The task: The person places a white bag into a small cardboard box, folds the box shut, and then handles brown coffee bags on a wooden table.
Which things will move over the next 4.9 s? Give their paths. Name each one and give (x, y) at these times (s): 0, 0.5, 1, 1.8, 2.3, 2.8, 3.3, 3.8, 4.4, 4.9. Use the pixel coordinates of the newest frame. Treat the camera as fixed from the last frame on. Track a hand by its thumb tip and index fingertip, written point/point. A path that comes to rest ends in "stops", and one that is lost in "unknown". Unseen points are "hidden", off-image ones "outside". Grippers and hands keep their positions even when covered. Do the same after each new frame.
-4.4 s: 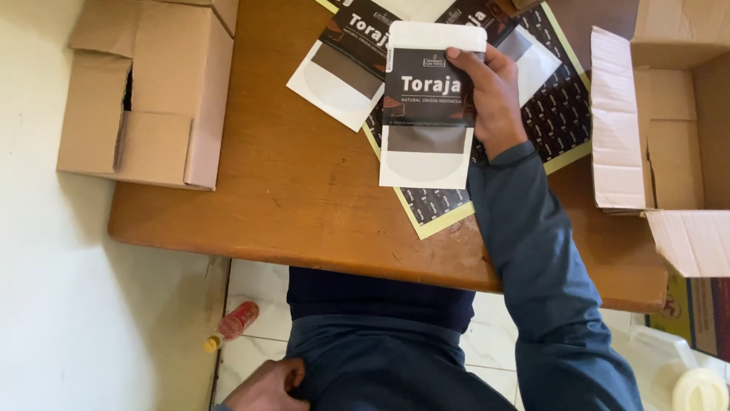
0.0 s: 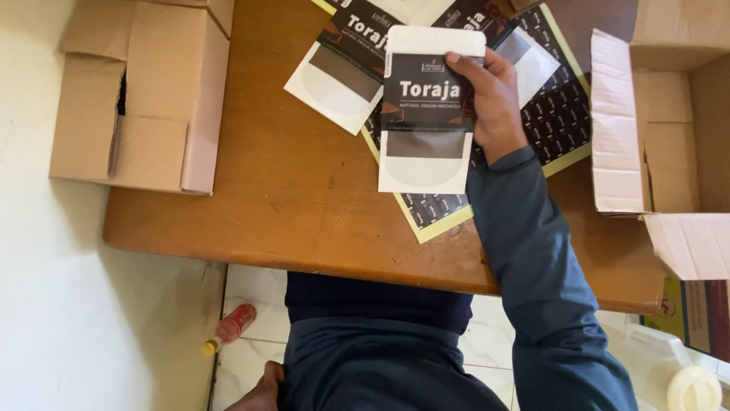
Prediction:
right hand: (449, 59)/(445, 51) (449, 59)/(445, 50) (451, 60)/(448, 52) (450, 54)/(447, 52) (446, 58)/(446, 55) (447, 57)/(447, 53) (448, 54)/(448, 48) (448, 55)/(447, 52) (458, 47)/(455, 48) (464, 43)/(458, 45)

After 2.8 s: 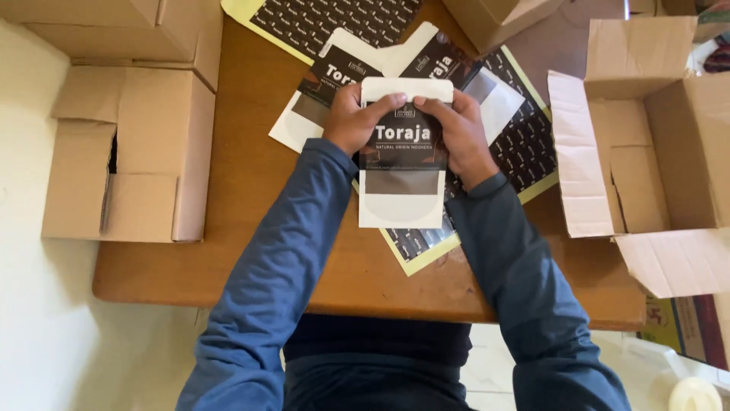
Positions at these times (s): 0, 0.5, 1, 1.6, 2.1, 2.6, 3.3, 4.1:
left hand: (401, 98)/(394, 96) (404, 98)/(402, 96) (405, 99)/(401, 97) (398, 95)/(396, 88) (400, 94)/(397, 85) (394, 87)/(390, 87) (382, 82)/(390, 90) (398, 94)/(366, 119)
right hand: (417, 101)/(418, 97) (418, 100)/(418, 93) (418, 101)/(417, 97) (427, 93)/(424, 92) (432, 89)/(427, 90) (435, 87)/(439, 97) (439, 87)/(448, 92) (429, 91)/(428, 98)

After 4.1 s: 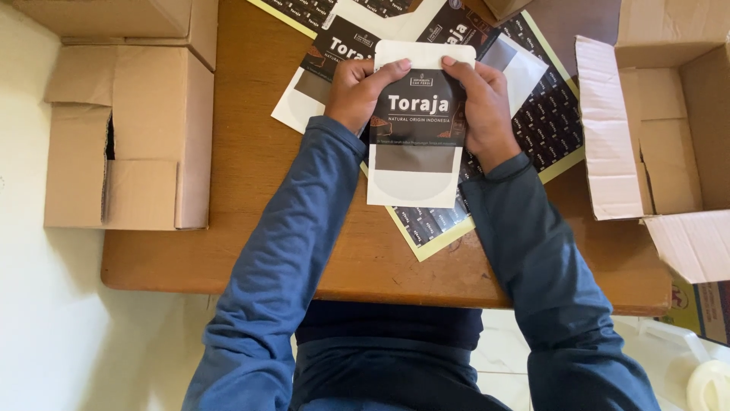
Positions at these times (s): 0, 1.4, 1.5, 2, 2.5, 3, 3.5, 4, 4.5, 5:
left hand: (408, 65)/(374, 93) (416, 73)/(409, 79) (418, 72)/(413, 78) (418, 72)/(414, 71) (418, 72)/(414, 74) (418, 73)/(412, 74) (420, 74)/(413, 76) (418, 71)/(413, 76) (419, 72)/(416, 70) (414, 69)/(411, 63)
right hand: (443, 60)/(441, 69) (433, 73)/(431, 65) (433, 74)/(434, 68) (431, 74)/(433, 73) (430, 74)/(432, 76) (428, 75)/(432, 76) (430, 75)/(432, 78) (432, 72)/(431, 71) (432, 70)/(434, 71) (438, 67)/(436, 62)

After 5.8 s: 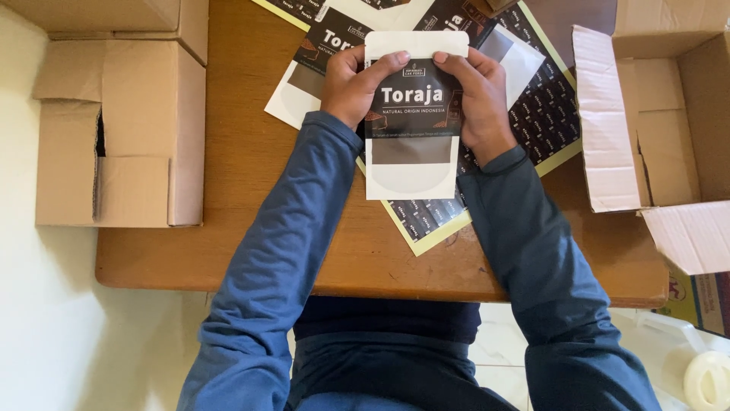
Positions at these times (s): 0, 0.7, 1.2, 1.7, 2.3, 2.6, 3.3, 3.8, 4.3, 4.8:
left hand: (404, 59)/(401, 55) (399, 51)/(398, 48) (398, 51)/(396, 46) (391, 49)/(371, 65) (388, 40)/(399, 52) (388, 35)/(369, 66) (392, 39)/(359, 83) (400, 48)/(368, 86) (413, 57)/(396, 79) (414, 64)/(409, 63)
right hand: (436, 57)/(435, 53) (445, 51)/(451, 58) (454, 48)/(460, 59) (457, 46)/(457, 58) (450, 44)/(440, 59) (450, 46)/(437, 56) (448, 45)/(444, 61) (442, 51)/(431, 72) (431, 58)/(425, 65) (431, 58)/(424, 60)

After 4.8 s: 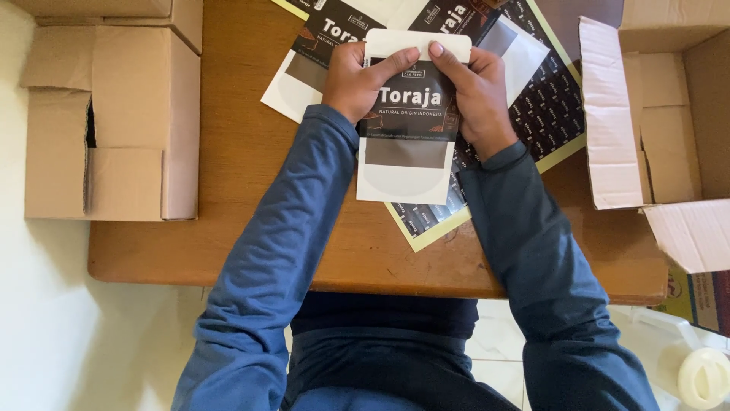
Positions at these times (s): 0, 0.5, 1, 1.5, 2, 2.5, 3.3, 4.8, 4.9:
left hand: (415, 55)/(410, 54) (415, 56)/(412, 50) (415, 60)/(410, 58) (414, 60)/(409, 60) (415, 58)/(411, 55) (414, 56)/(410, 59) (383, 21)/(358, 70) (405, 46)/(404, 42) (402, 44)/(400, 39)

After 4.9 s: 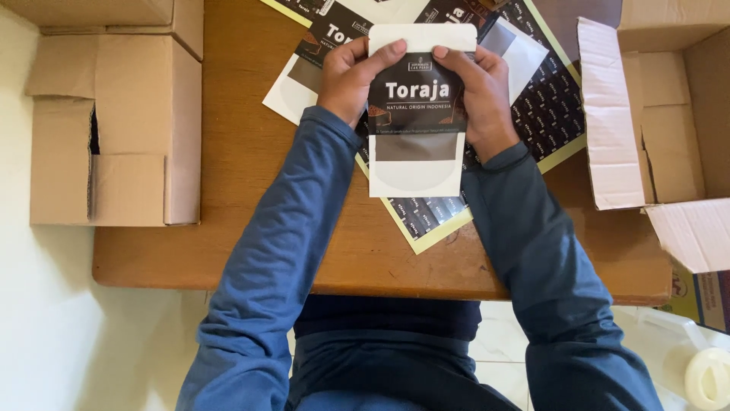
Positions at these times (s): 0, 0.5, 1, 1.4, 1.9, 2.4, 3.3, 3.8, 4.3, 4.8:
left hand: (401, 47)/(399, 42) (395, 35)/(363, 75) (383, 23)/(352, 72) (378, 25)/(351, 71) (391, 34)/(367, 78) (413, 59)/(407, 62) (415, 60)/(410, 57) (413, 61)/(409, 63) (409, 55)/(406, 48) (404, 47)/(397, 61)
right hand: (436, 53)/(437, 54) (444, 50)/(442, 48) (446, 48)/(445, 63) (450, 40)/(443, 61) (437, 49)/(432, 61) (430, 55)/(428, 58) (426, 60)/(424, 58) (428, 59)/(427, 57) (430, 56)/(427, 50) (437, 51)/(432, 49)

